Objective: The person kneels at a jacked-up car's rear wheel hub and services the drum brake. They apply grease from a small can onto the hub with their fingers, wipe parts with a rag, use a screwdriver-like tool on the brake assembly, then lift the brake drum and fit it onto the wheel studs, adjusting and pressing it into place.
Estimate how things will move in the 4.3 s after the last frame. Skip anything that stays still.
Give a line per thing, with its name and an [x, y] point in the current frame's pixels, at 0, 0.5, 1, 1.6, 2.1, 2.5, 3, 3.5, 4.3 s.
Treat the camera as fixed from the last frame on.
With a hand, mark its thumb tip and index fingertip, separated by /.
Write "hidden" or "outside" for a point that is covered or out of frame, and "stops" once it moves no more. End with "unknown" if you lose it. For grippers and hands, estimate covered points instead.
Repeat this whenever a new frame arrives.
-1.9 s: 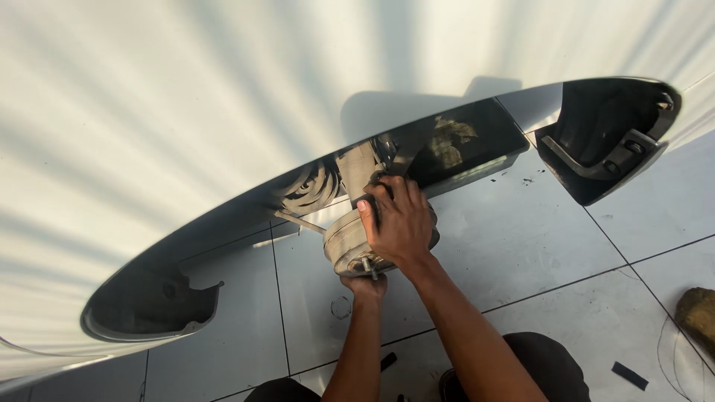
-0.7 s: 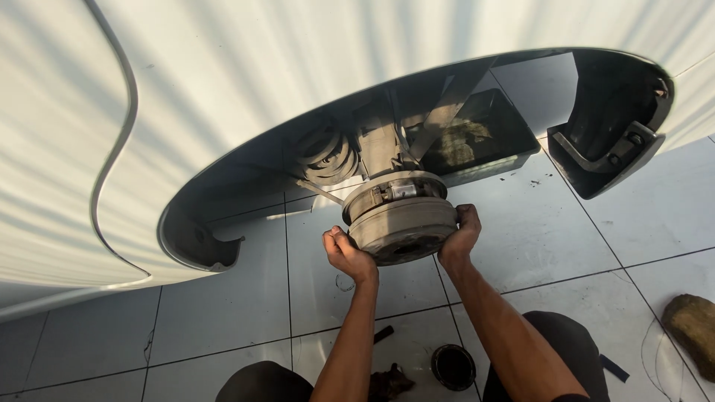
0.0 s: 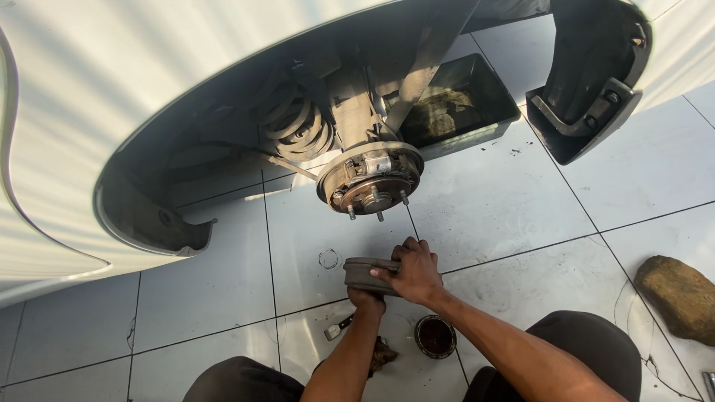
round metal brake drum: [378, 277] [408, 259] [403, 246] [409, 251] [431, 240] [434, 233] stops
black-handled screwdriver: hidden hidden [611, 361] [541, 358] [534, 119] [493, 147] [480, 153] [466, 155] [465, 160]
left hand: [352, 287]/[359, 272] [372, 249]/[388, 256] [375, 247]/[381, 250] [381, 265]/[369, 272] [406, 271]/[387, 259] [410, 307]/[407, 280] [409, 300]/[407, 277] [418, 299]/[414, 276] [417, 297]/[414, 273]
right hand: [372, 274]/[396, 265] [390, 286]/[400, 256] [451, 345]/[443, 312] [521, 352]/[537, 347] [573, 116]/[510, 140] [529, 140]/[474, 168] [511, 145]/[467, 170] [499, 149]/[453, 176] [494, 153]/[450, 178]

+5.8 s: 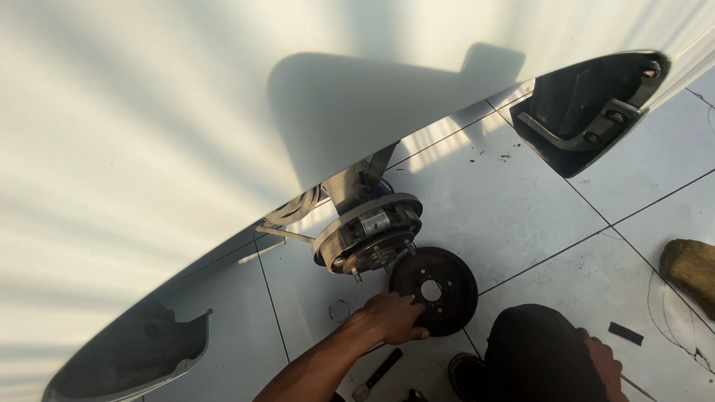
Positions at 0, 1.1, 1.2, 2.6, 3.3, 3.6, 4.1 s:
round metal brake drum: [432, 290] [451, 292] [455, 299] [421, 301] [396, 248] [396, 234] [400, 230]
left hand: [427, 337]/[421, 311] [400, 328]/[394, 307] [398, 334]/[389, 313] [342, 302]/[352, 283] [331, 276]/[329, 250] [332, 266]/[329, 244] [337, 270]/[332, 243]
right hand: [567, 346]/[578, 349] [443, 331]/[446, 322] [441, 328]/[441, 315] [440, 299]/[443, 246] [427, 235]/[428, 198] [423, 224]/[426, 191] [426, 226]/[427, 179]

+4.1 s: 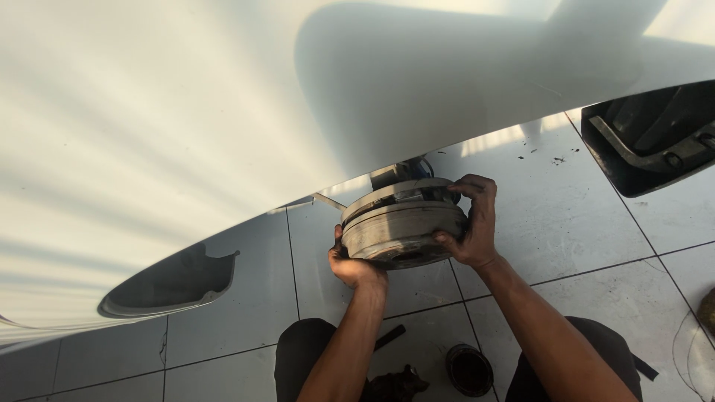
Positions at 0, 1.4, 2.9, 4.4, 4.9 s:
round metal brake drum: [402, 233] [395, 212] [401, 218] stops
left hand: [337, 249]/[340, 220] [333, 237]/[344, 217] [332, 229]/[337, 218] [312, 223]/[325, 210] [345, 234]/[356, 214]
right hand: [430, 237]/[449, 187] [445, 169]/[436, 164] [490, 175]/[450, 165] [478, 186]/[459, 179] [357, 187]/[377, 182]

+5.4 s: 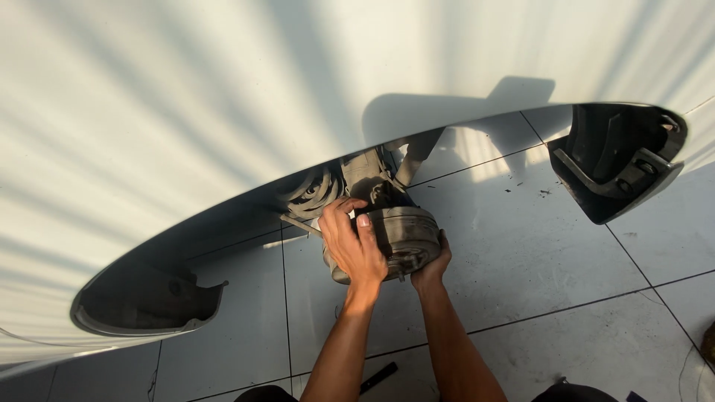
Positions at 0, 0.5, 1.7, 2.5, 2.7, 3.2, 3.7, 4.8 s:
round metal brake drum: [387, 242] [370, 255] [384, 245] [391, 249] [400, 242] [395, 246] [417, 303] [401, 317]
left hand: [349, 215]/[352, 204] [303, 269]/[311, 259] [298, 250]/[309, 238] [320, 251]/[327, 247] [334, 231]/[338, 229] [324, 251]/[334, 253] [345, 307]/[354, 308] [348, 292]/[358, 289]
right hand: [449, 232]/[431, 222] [411, 194]/[396, 200] [442, 200]/[428, 198] [455, 215]/[438, 214] [465, 233]/[445, 224] [459, 225]/[447, 233] [481, 279]/[471, 280] [449, 303]/[448, 315]

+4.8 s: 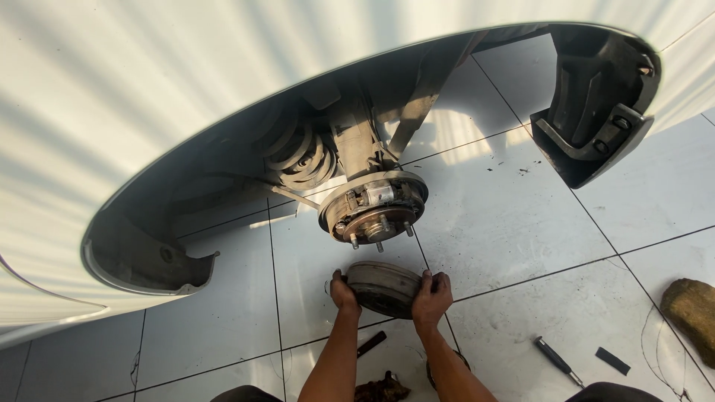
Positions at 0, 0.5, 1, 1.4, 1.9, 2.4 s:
round metal brake drum: [385, 289] [374, 298] stops
black-handled screwdriver: [561, 364] [561, 364] [495, 327] [460, 217] [434, 187] [421, 194]
left hand: [335, 270]/[346, 269] [349, 258]/[336, 254] [355, 253]/[340, 248] [352, 257]/[340, 251] [356, 257]/[343, 251] [362, 258]/[347, 254]
right hand: [428, 271]/[428, 283] [483, 287]/[491, 276] [481, 311]/[495, 304] [471, 201]/[463, 200] [460, 170]/[433, 200] [439, 187]/[420, 214]

